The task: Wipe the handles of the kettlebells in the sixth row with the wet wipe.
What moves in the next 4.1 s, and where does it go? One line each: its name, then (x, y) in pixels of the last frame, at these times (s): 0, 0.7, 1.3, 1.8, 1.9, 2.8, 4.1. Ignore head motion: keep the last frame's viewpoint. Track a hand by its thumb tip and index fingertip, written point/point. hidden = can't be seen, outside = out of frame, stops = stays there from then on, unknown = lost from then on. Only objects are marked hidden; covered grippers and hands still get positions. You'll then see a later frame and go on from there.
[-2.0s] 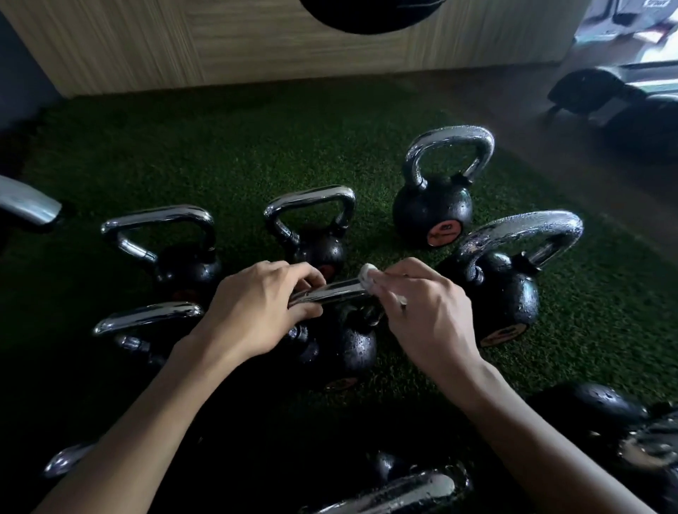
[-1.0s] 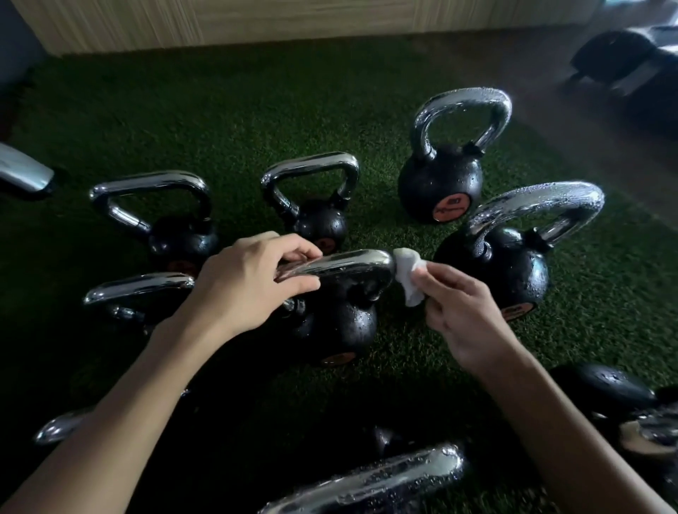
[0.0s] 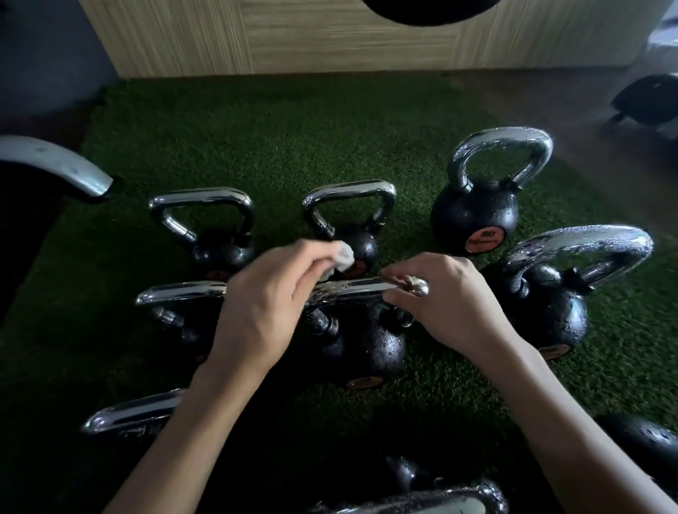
white wet wipe: (341, 258) (345, 277) (391, 270) (338, 298) (341, 298) (335, 262) (369, 262)
black kettlebell with chrome handle: (361, 331) (361, 333) (401, 323) (384, 322) (387, 323) (364, 304) (371, 305)
left hand: (331, 261)/(336, 243) (349, 281)/(348, 266) (395, 270)/(387, 250) (338, 290)/(339, 292) (341, 292)/(344, 301) (343, 268)/(333, 263) (364, 277)/(355, 266)
right hand: (384, 293)/(384, 268) (371, 300)/(361, 264) (452, 299)/(447, 270) (426, 293)/(423, 267) (428, 293)/(426, 268) (396, 331)/(388, 270) (394, 329)/(388, 273)

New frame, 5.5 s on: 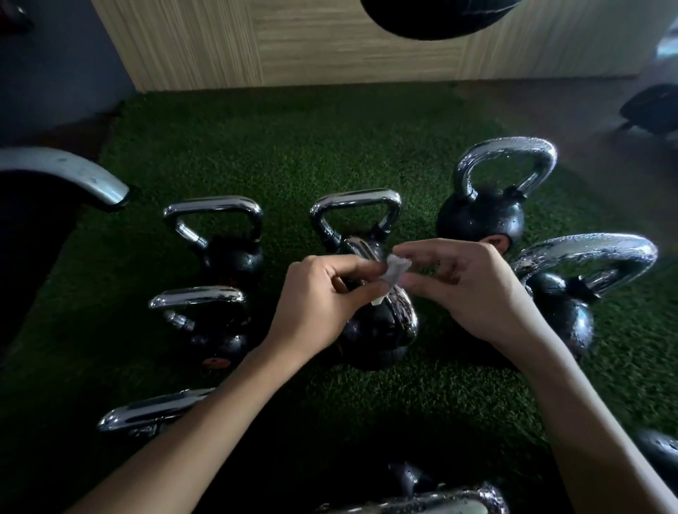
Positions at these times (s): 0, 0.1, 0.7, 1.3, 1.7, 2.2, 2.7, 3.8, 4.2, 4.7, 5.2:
white wet wipe: (392, 274) (399, 274) (421, 263) (333, 277) (324, 276) (311, 268) (318, 311) (346, 359) (339, 362) (319, 332) (308, 283)
black kettlebell with chrome handle: (378, 313) (378, 313) (369, 310) (354, 321) (346, 326) (342, 327) (342, 333) (338, 323) (331, 323) (331, 332) (329, 333)
left hand: (388, 288)/(386, 268) (396, 290)/(392, 263) (386, 272)/(335, 236) (341, 307)/(300, 255) (323, 313)/(289, 260) (320, 315)/(289, 260) (317, 319)/(286, 263) (319, 311)/(288, 260) (312, 315)/(283, 265) (306, 316)/(280, 270) (306, 316)/(279, 269)
right hand: (399, 280)/(395, 249) (404, 282)/(400, 250) (421, 256)/(433, 265) (333, 297)/(343, 287) (319, 289)/(326, 267) (316, 282)/(309, 257) (323, 319)/(314, 302) (351, 354)/(336, 352) (342, 362)/(324, 354) (324, 338)/(312, 324) (309, 288)/(308, 275)

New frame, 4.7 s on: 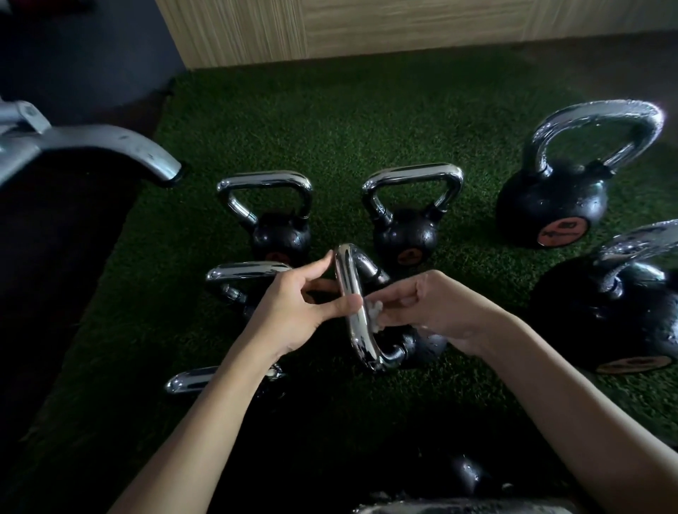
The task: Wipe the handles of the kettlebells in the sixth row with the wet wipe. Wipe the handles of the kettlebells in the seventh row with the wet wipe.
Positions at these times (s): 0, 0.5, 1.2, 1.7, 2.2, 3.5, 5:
white wet wipe: (374, 314) (362, 262) (449, 226) (431, 213) (475, 228) (493, 264) outside
black kettlebell with chrome handle: (388, 315) (385, 315) (428, 303) (447, 295) (435, 303) (430, 308) (475, 385)
black kettlebell with chrome handle: (462, 490) (462, 490) (462, 490) (462, 490) (462, 490) (462, 490) outside
left hand: (364, 297)/(334, 248) (363, 297)/(333, 247) (435, 273)/(395, 222) (484, 299)/(425, 247) (423, 320)/(429, 250) (396, 292)/(408, 260) outside/(440, 512)
right hand: (379, 321)/(367, 306) (363, 268)/(363, 254) (450, 235)/(451, 221) (450, 215)/(418, 195) (471, 239)/(451, 231) (490, 270)/(482, 247) outside

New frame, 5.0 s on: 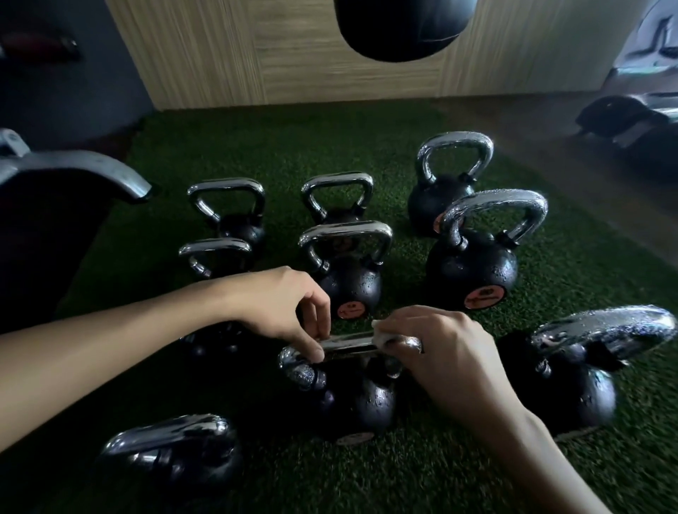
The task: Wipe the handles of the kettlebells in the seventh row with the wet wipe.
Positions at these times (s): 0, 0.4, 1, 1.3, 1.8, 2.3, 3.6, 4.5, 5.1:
white wet wipe: (379, 330) (400, 333) (409, 360) (403, 360) (424, 324) (344, 299) (373, 337) (323, 335) (318, 339)
black kettlebell with chrome handle: (350, 387) (348, 386) (345, 388) (342, 389) (352, 389) (352, 389) (376, 384) (369, 384) (354, 373)
left hand: (329, 361)/(328, 335) (359, 361)/(365, 324) (327, 367)/(339, 344) (323, 369)/(336, 344) (371, 339)/(382, 297) (352, 301)/(353, 284) (371, 334)/(386, 314) (318, 340)/(318, 321) (323, 354)/(310, 344)
right hand: (377, 342)/(371, 324) (399, 343)/(392, 326) (406, 362)/(406, 344) (396, 374)/(395, 350) (435, 337)/(426, 319) (390, 327)/(388, 299) (435, 365)/(425, 325) (429, 366)/(424, 337) (371, 357)/(388, 350)

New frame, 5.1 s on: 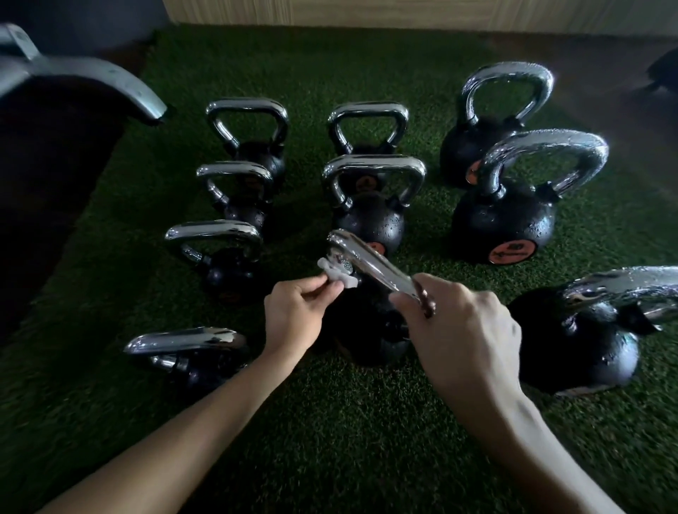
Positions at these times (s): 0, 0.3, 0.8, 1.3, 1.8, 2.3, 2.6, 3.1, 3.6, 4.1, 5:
white wet wipe: (337, 271) (336, 262) (330, 247) (384, 279) (423, 330) (384, 318) (395, 279) (484, 251) (464, 252) (415, 259) (401, 245)
black kettlebell with chrome handle: (375, 303) (373, 302) (371, 299) (381, 299) (375, 299) (378, 299) (387, 306) (390, 299) (379, 304) (395, 311) (393, 308)
left hand: (341, 285)/(328, 276) (335, 273)/(326, 263) (335, 257)/(330, 250) (391, 294)/(379, 281) (425, 335)/(421, 331) (377, 324)/(370, 305) (385, 296)/(374, 277) (431, 270)/(335, 228) (413, 294)/(351, 219) (375, 313)/(405, 217) (372, 317)/(406, 225)
right hand: (396, 288)/(412, 284) (417, 313)/(410, 284) (415, 309)/(416, 281) (443, 327)/(423, 288) (448, 319)/(434, 301) (435, 310)/(436, 297) (401, 282)/(393, 273) (501, 254)/(497, 250) (476, 249)/(475, 245) (415, 256)/(419, 267) (403, 247)/(409, 233)

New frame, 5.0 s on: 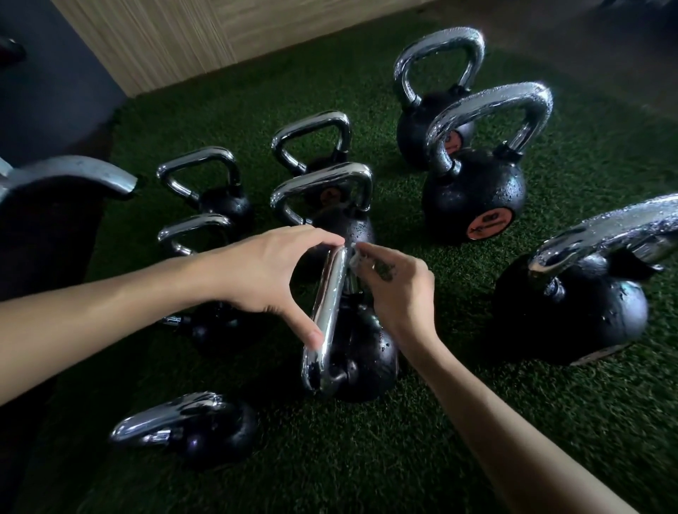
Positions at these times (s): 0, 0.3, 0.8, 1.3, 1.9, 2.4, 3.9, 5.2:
white wet wipe: (355, 258) (361, 263) (344, 289) (326, 362) (358, 347) (307, 355) (342, 316) (323, 284)
black kettlebell with chrome handle: (350, 332) (351, 333) (350, 339) (344, 331) (334, 334) (304, 331) (336, 342) (309, 329)
left hand: (321, 351)/(349, 239) (322, 354)/(351, 240) (321, 353)/(348, 240) (322, 355)/(346, 241) (326, 327)/(332, 234) (291, 325)/(295, 239) (343, 334)/(341, 274) (279, 346)/(272, 306)
right hand: (357, 260)/(361, 242) (358, 259)/(363, 249) (341, 296)/(344, 278) (332, 377)/(332, 356) (361, 356)/(357, 333) (308, 354)/(296, 354) (341, 323)/(332, 315) (315, 296)/(321, 288)

